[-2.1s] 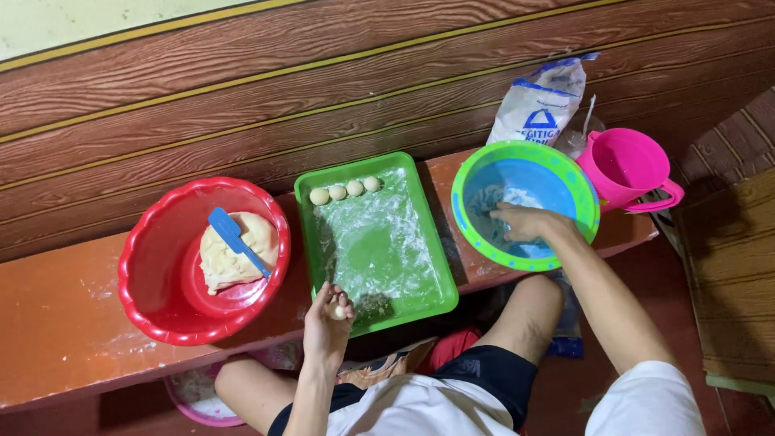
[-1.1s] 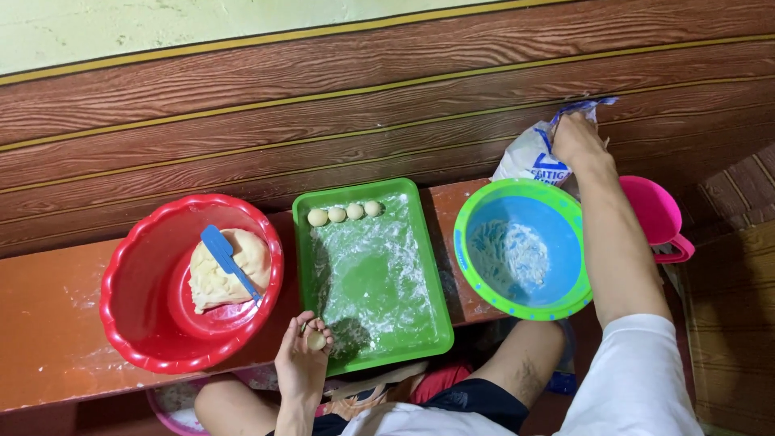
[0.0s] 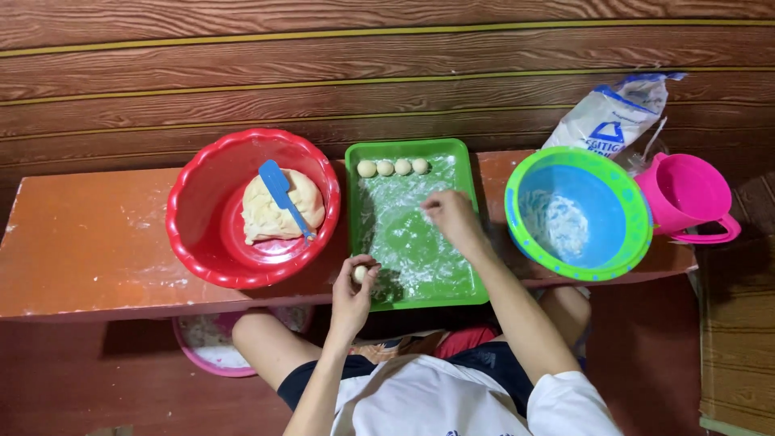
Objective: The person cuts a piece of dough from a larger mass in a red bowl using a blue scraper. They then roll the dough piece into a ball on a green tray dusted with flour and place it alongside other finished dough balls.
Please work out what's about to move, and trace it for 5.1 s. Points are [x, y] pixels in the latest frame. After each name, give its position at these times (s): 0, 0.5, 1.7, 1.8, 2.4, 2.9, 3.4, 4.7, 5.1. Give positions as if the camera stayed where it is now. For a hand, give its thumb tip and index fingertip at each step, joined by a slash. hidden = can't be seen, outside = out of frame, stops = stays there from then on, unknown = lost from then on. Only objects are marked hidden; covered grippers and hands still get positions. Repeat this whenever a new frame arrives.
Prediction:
small piece of pale dough: [361, 274] [366, 273] [410, 255] [417, 253] [411, 233] hidden hidden hidden [428, 243]
left hand: [373, 270]/[371, 262] [375, 269]/[375, 264] [419, 265]/[402, 237] [420, 270]/[399, 238] [396, 284]/[392, 272] [394, 282]/[394, 271] [394, 284]/[393, 278] [390, 286]/[390, 280] [407, 262]/[402, 230]
right hand: [424, 216]/[421, 210] [391, 260]/[393, 238] [418, 250]/[408, 237] [415, 252]/[410, 236] [417, 179]/[413, 166] [364, 204]/[366, 169] [366, 205]/[360, 174] [371, 219]/[370, 188] [455, 174]/[435, 150]

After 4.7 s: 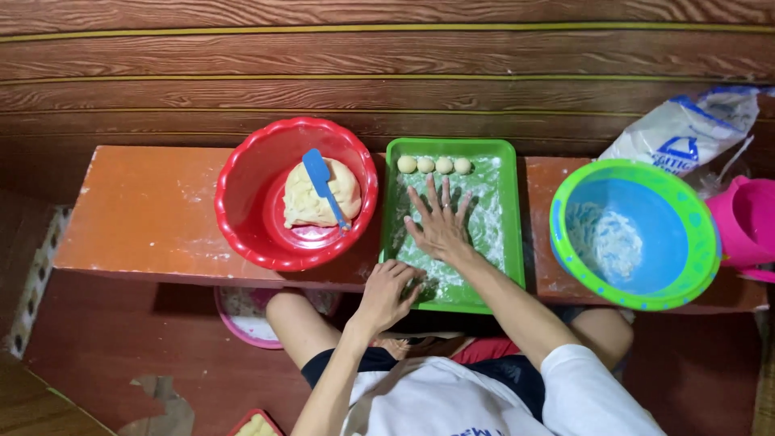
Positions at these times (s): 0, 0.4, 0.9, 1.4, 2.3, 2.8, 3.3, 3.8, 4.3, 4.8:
small piece of pale dough: hidden [464, 251] [476, 281] [460, 259] [431, 237] [430, 245] [433, 237] stops
left hand: [421, 289]/[422, 283] [440, 270]/[438, 237] [473, 285]/[466, 273] [433, 275]/[427, 258] [427, 294]/[424, 293] [421, 288]/[422, 290] [424, 288]/[425, 290] [420, 291]/[419, 291] stops
right hand: [408, 219]/[410, 188] [501, 183]/[481, 155] [489, 204]/[452, 199] [455, 261]/[451, 248] [430, 172]/[428, 137] [414, 201]/[408, 165] [445, 183]/[435, 158] [452, 154]/[429, 125] [433, 182]/[418, 180] [432, 178]/[426, 170]

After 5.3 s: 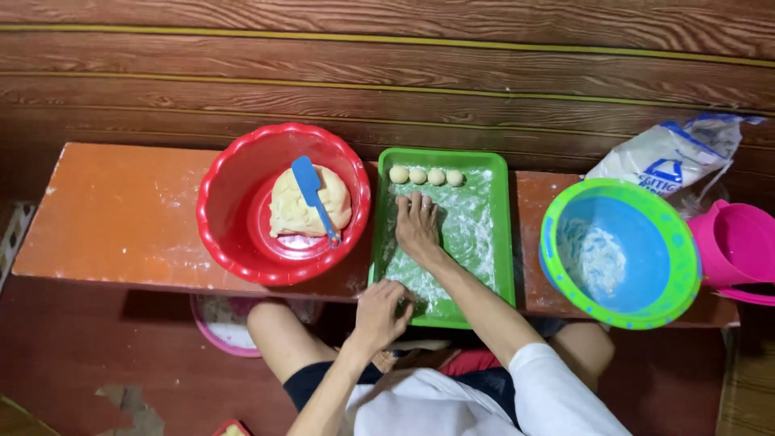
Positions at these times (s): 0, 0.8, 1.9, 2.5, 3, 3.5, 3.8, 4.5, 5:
small piece of pale dough: [421, 248] [422, 247] [441, 252] [442, 251] [441, 258] [435, 253] [440, 255] [445, 264] [438, 269]
left hand: [410, 302]/[408, 300] [418, 299]/[417, 294] [443, 255]/[439, 246] [445, 261]/[441, 257] [441, 259]/[439, 252] [430, 254]/[422, 250] [434, 262]/[430, 244] [442, 265]/[437, 254] [439, 262]/[435, 256]
right hand: [399, 212]/[402, 200] [425, 249]/[426, 234] [440, 240]/[449, 227] [446, 247]/[455, 223] [448, 249]/[462, 222] [439, 253]/[450, 229] [444, 251]/[461, 228] [445, 264]/[447, 238] [439, 263]/[444, 255]

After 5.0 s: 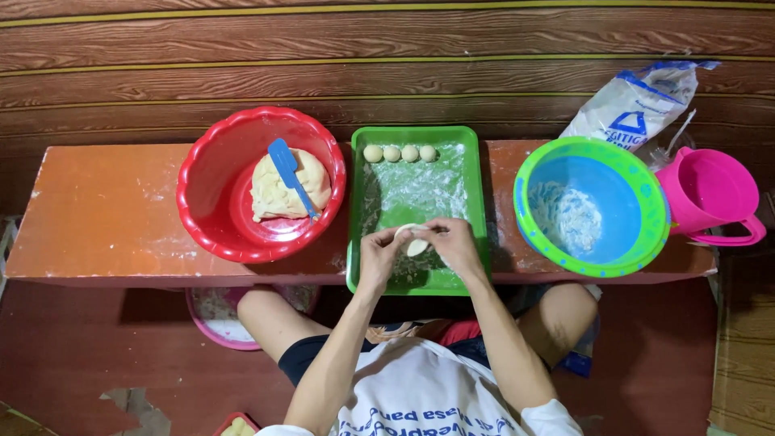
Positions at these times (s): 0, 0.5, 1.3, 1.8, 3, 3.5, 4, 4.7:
small piece of pale dough: [414, 240] [426, 243] [423, 229] [415, 215] [424, 227] stops
left hand: [413, 232]/[410, 227] [426, 239]/[420, 233] [416, 228]/[411, 221] [407, 220]/[400, 210] [409, 217]/[417, 219] [421, 225]/[418, 221] [413, 225]/[410, 220] [420, 227]/[417, 219]
right hand: [415, 235]/[420, 227] [423, 233]/[423, 221] [421, 222]/[418, 203] [425, 217]/[423, 189] [424, 216]/[421, 210] [431, 217]/[427, 210] [422, 218]/[422, 203] [427, 217]/[428, 194]

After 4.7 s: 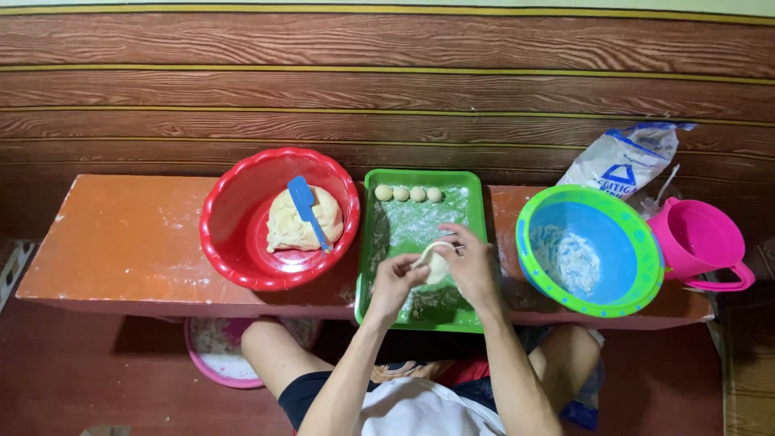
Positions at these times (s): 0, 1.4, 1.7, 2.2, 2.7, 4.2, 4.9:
small piece of pale dough: [435, 263] [424, 270] [423, 264] [429, 275] [425, 277] [429, 256] [423, 256]
left hand: [429, 260]/[426, 253] [414, 260]/[413, 255] [425, 268]/[420, 255] [430, 263]/[425, 257] [421, 264]/[417, 257] [424, 249]/[421, 245] [416, 245]/[417, 243]
right hand: [437, 251]/[438, 230] [427, 258]/[427, 241] [431, 257]/[427, 242] [432, 259]/[430, 243] [425, 260]/[423, 242] [437, 240]/[436, 218] [430, 244]/[431, 224]

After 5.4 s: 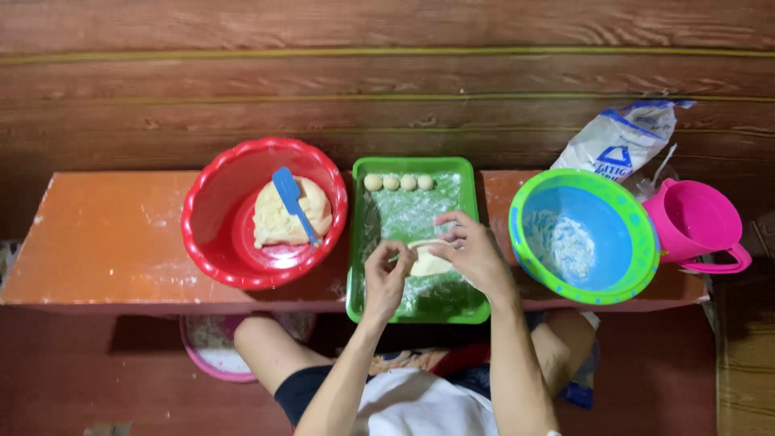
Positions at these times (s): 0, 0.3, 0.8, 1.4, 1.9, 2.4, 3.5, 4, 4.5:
small piece of pale dough: [429, 258] [422, 246] [421, 248] [425, 259] [413, 265] [416, 253] [417, 249] [415, 245] [422, 254]
left hand: [411, 247]/[406, 248] [404, 246]/[414, 248] [417, 264]/[401, 232] [413, 252]/[410, 243] [401, 252]/[413, 247] [407, 249]/[403, 243] [416, 254]/[412, 237] [408, 256]/[401, 231] [412, 252]/[409, 238]
right hand: [430, 249]/[432, 219] [433, 238]/[438, 217] [432, 248]/[431, 230] [429, 243]/[429, 222] [418, 248]/[426, 222] [425, 237]/[437, 236] [437, 239]/[431, 236] [425, 245]/[424, 227] [426, 258]/[415, 234]

